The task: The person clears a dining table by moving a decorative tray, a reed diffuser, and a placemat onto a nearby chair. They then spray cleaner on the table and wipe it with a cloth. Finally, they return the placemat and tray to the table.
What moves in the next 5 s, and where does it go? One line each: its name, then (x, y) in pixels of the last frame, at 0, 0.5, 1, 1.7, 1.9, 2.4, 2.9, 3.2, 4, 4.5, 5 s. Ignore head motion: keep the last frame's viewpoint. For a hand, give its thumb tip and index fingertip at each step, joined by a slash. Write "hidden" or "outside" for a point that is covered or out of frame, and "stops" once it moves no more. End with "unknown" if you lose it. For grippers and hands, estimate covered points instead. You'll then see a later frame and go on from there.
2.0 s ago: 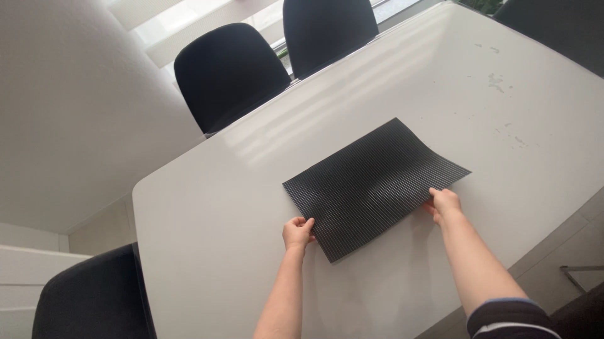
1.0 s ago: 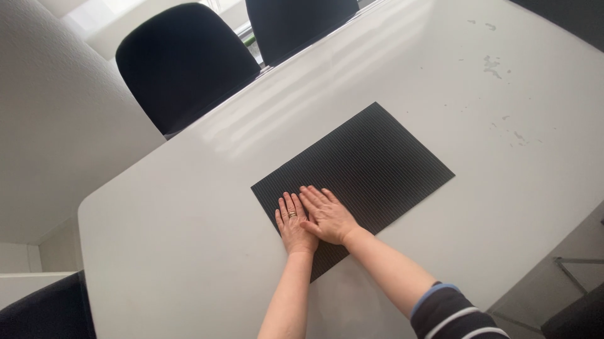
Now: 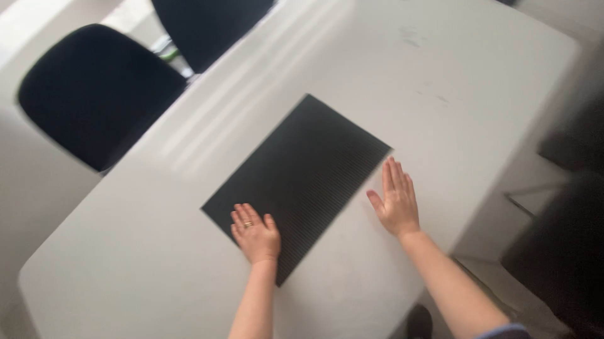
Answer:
round crystal tray with its contents: hidden outside outside outside (569, 156) (559, 131) (425, 135) (336, 160) (330, 173) (326, 163) (326, 163)
left hand: (268, 217)/(246, 205) (425, 226)/(410, 200) (587, 256)/(573, 226) (563, 270)/(533, 244) (520, 300)/(484, 279) (545, 194)/(485, 182) (391, 179)/(358, 170) (319, 202)/(291, 201) (319, 213)/(298, 218) (441, 228)/(430, 222) outside/(595, 240)
right hand: (367, 192)/(385, 164) outside outside outside (568, 211)/(566, 211) (594, 190)/(601, 191) (473, 168)/(469, 163) (388, 172)/(388, 166) (377, 171)/(381, 167) (534, 230)/(520, 227) outside

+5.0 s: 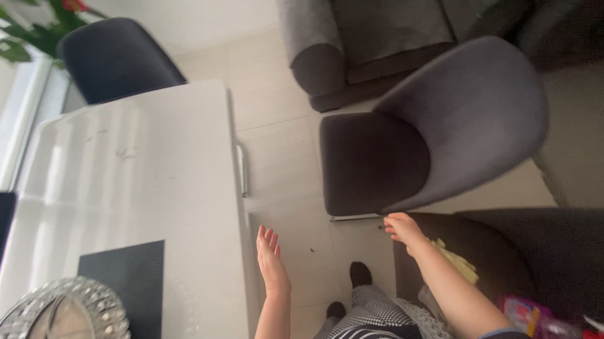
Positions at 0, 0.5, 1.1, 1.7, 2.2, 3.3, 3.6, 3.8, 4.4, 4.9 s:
yellow cloth: (457, 264) (457, 264) (457, 264) (443, 287) outside outside stops
grey cloth: hidden (443, 307) (442, 304) (454, 315) outside outside outside outside outside outside
left hand: (259, 240)/(263, 226) (311, 255)/(314, 243) (353, 276)/(357, 271) (420, 304)/(405, 288) outside outside outside outside outside outside
right hand: (386, 220)/(385, 219) (459, 313)/(458, 305) (455, 290)/(474, 312) (451, 298)/(447, 293) outside outside outside outside outside outside

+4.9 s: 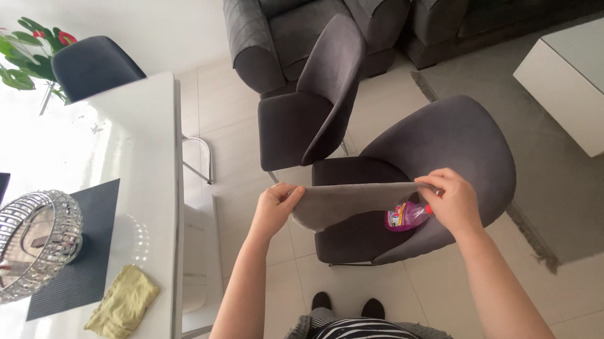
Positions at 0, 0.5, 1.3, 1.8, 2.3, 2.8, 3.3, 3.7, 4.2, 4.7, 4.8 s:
grey cloth: (354, 202) (353, 192) (324, 206) (309, 220) (311, 214) (301, 213) (312, 200) (323, 205) (315, 177) (323, 168) (323, 165)
purple spray bottle with red trigger: (408, 216) (408, 216) (408, 216) (408, 216) (403, 208) (388, 208) (345, 186) (356, 195) (355, 239) (356, 241) (362, 243)
left hand: (302, 191)/(304, 192) (298, 199)/(298, 197) (282, 186)/(278, 189) (301, 209)/(309, 201) (291, 218)/(291, 212) (289, 198)/(296, 205) (308, 183)/(317, 191) (319, 186)/(327, 193) (298, 166)/(307, 169) (312, 148)/(318, 149) (308, 145)/(313, 145)
right hand: (420, 191)/(418, 184) (423, 176)/(412, 170) (368, 194)/(364, 189) (410, 204)/(420, 208) (416, 204)/(430, 202) (388, 210)/(391, 201) (350, 184)/(360, 169) (365, 181)/(373, 156) (338, 226)/(332, 212) (336, 229)/(334, 220) (349, 225)/(348, 218)

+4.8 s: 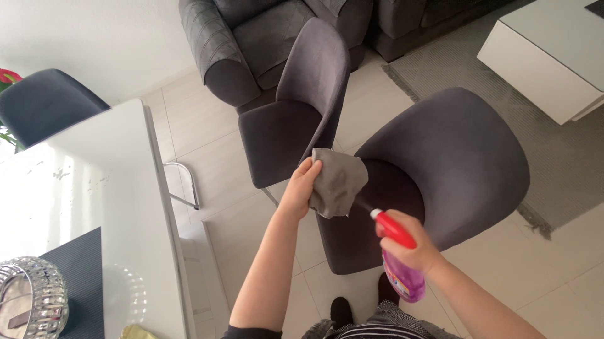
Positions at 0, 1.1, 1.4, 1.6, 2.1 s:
grey cloth: (337, 182) (305, 192) (274, 209) (245, 232) (205, 337)
purple spray bottle with red trigger: (400, 262) (359, 251) (313, 262) (280, 274) (102, 317)
left hand: (318, 163)/(323, 162) (296, 180)/(299, 186) (256, 197)/(266, 200) (227, 221)/(236, 225) (178, 337)/(187, 336)
right hand: (383, 244)/(380, 237) (362, 244)/(359, 242) (340, 248)/(336, 245) (319, 250)/(312, 249) (163, 274)/(146, 266)

